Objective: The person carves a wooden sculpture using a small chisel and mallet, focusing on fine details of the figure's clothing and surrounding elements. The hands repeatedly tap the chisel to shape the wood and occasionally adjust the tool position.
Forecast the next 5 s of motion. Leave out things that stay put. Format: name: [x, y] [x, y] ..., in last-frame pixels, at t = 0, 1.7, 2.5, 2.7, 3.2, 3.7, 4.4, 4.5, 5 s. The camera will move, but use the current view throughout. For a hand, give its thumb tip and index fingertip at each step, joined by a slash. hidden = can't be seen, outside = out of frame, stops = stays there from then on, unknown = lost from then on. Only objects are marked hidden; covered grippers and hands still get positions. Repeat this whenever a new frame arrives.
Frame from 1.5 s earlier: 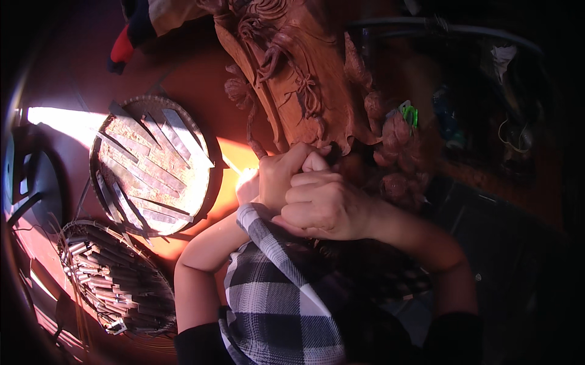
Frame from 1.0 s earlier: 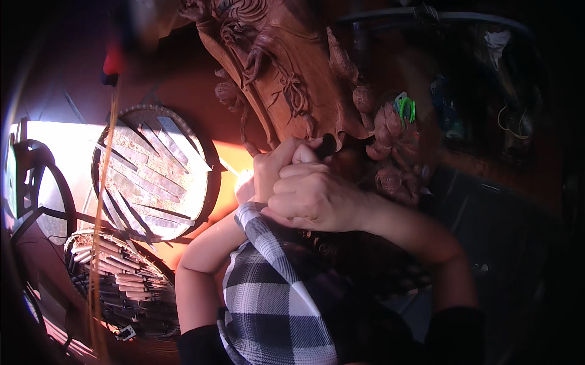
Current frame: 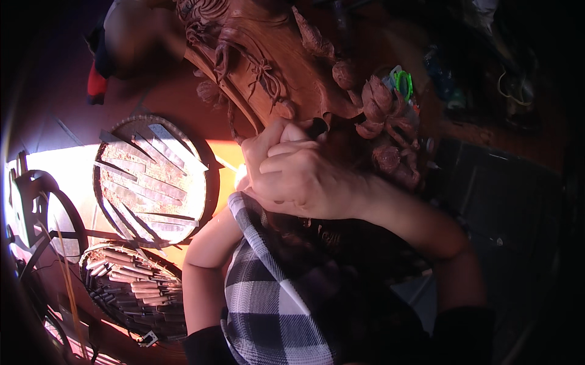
flat steel carving blade: [315, 130] [300, 153] [307, 138] [313, 133] [313, 135] [302, 137] [276, 150] [278, 148] [294, 142]
left hand: [274, 169]/[289, 133] [289, 160]/[283, 144] [299, 152]/[291, 139] [303, 152]/[295, 139] [297, 148]/[288, 137] [290, 145]/[279, 136] [270, 141]/[256, 133] [272, 142]/[258, 130] [284, 149]/[275, 133]
right hand: [258, 208]/[269, 199] [234, 223]/[248, 214] [227, 188]/[248, 188] [229, 188]/[253, 189] [227, 176]/[240, 176] [217, 179]/[242, 179] [216, 232]/[221, 224] [218, 231]/[224, 223] [236, 211]/[245, 206]

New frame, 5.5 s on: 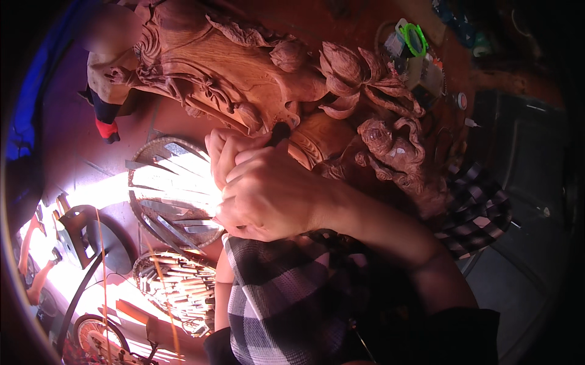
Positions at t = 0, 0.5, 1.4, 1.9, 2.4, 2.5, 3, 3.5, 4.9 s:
flat steel carving blade: [276, 136] [272, 139] [201, 79] [171, 187] hidden hidden hidden hidden [307, 162]
left hand: [289, 140]/[269, 124] [284, 138]/[265, 134] [150, 158]/[145, 143] [259, 135]/[247, 133] [279, 122]/[245, 107] [280, 124]/[240, 104] [278, 121]/[237, 99] [274, 116]/[247, 113] [324, 201]/[313, 181]
right hand: [239, 225]/[244, 215] [237, 221]/[249, 213] [183, 94]/[149, 107] [115, 185]/[171, 188] [193, 198]/[220, 189] [199, 201]/[222, 193] [189, 202]/[214, 195] [175, 180]/[207, 179] [310, 243]/[307, 234]

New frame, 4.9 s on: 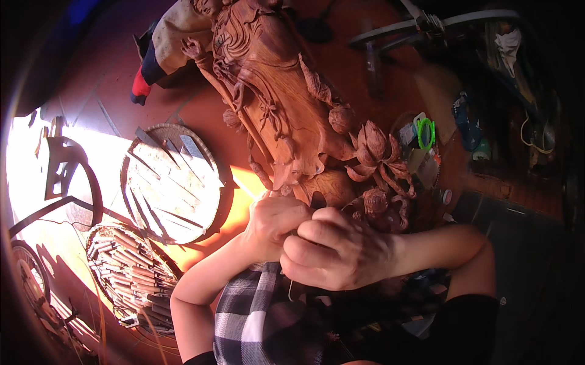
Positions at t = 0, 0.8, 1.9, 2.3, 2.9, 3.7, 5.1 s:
flat steel carving blade: [317, 204] [311, 169] [311, 173] [304, 176] [313, 174] [301, 178] [307, 171]
left hand: [316, 240]/[314, 221] [307, 188]/[303, 166] [308, 186]/[305, 165] [303, 180]/[296, 166] [304, 178]/[297, 170] [302, 182]/[298, 168] [301, 177]/[303, 165]
right hand: [299, 268]/[301, 260] [275, 240]/[286, 232] [271, 238]/[282, 233] [264, 237]/[274, 233] [263, 238]/[275, 230] [285, 260]/[297, 251] [278, 258]/[288, 246]

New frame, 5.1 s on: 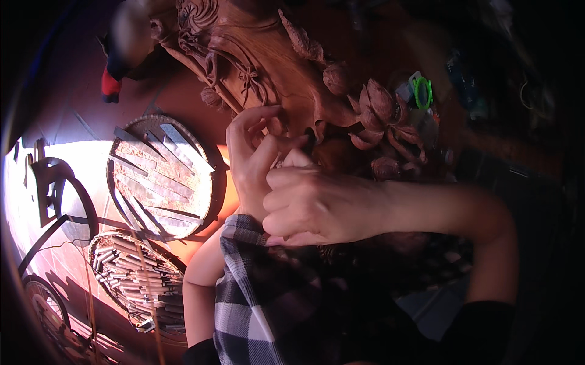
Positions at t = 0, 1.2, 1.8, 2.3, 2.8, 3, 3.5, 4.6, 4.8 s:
left hand: [299, 150]/[300, 137] [292, 162]/[268, 142] [302, 129]/[275, 115] [296, 132]/[268, 112] [294, 131]/[264, 110] [286, 126]/[265, 103] [293, 131]/[267, 110] [296, 138]/[274, 126] [299, 142]/[274, 128]
right hand: [283, 246]/[293, 232] [145, 188]/[194, 206] [195, 170]/[240, 173] [196, 136]/[240, 156] [198, 124]/[236, 153] [196, 116]/[237, 142] [201, 115]/[252, 137] [204, 136]/[265, 157] [201, 148]/[262, 166]

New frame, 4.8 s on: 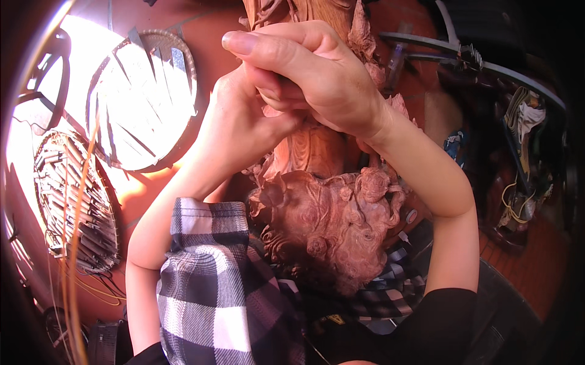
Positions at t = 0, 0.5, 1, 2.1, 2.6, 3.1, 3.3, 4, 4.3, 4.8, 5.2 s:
flat steel carving blade: hidden hidden hidden hidden hidden hidden hidden [308, 169] [302, 136] [304, 135] [315, 122]
left hand: [305, 115]/[289, 90] [309, 108]/[300, 81] [306, 109]/[297, 82] [299, 112]/[293, 93] [287, 118]/[288, 88] [280, 116]/[282, 92] [283, 114]/[283, 93] [289, 193]/[302, 170] [287, 172]/[295, 147] [291, 159]/[291, 136] [300, 146]/[300, 122]
right hand: [236, 42]/[278, 98] [215, 73]/[270, 115] [217, 67]/[264, 109] [223, 89]/[231, 126] [210, 101]/[254, 132] [207, 106]/[250, 135] [207, 105]/[248, 134] [230, 262]/[236, 247] [236, 231]/[240, 217] [235, 228]/[249, 211] [237, 193]/[256, 185]

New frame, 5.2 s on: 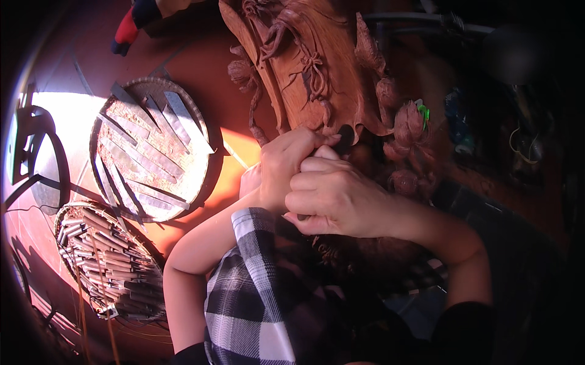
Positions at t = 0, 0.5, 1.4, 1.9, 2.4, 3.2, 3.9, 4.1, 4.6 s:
flat steel carving blade: [343, 142] [345, 140] [337, 148] [341, 145] [345, 142] [343, 137] [340, 184] [341, 175] [338, 137]
left hand: [332, 165]/[327, 143] [326, 166]/[329, 136] [319, 171]/[326, 141] [322, 169]/[327, 142] [324, 169]/[330, 143] [327, 167]/[326, 142] [331, 197]/[336, 184] [335, 188]/[337, 182] [327, 156]/[331, 142]
right hand: [292, 225]/[308, 214] [288, 221]/[306, 212] [286, 236]/[300, 224] [296, 240]/[310, 228] [304, 236]/[320, 227] [306, 232]/[327, 222] [334, 277]/[339, 268] [331, 273]/[344, 258] [322, 244]/[344, 220]

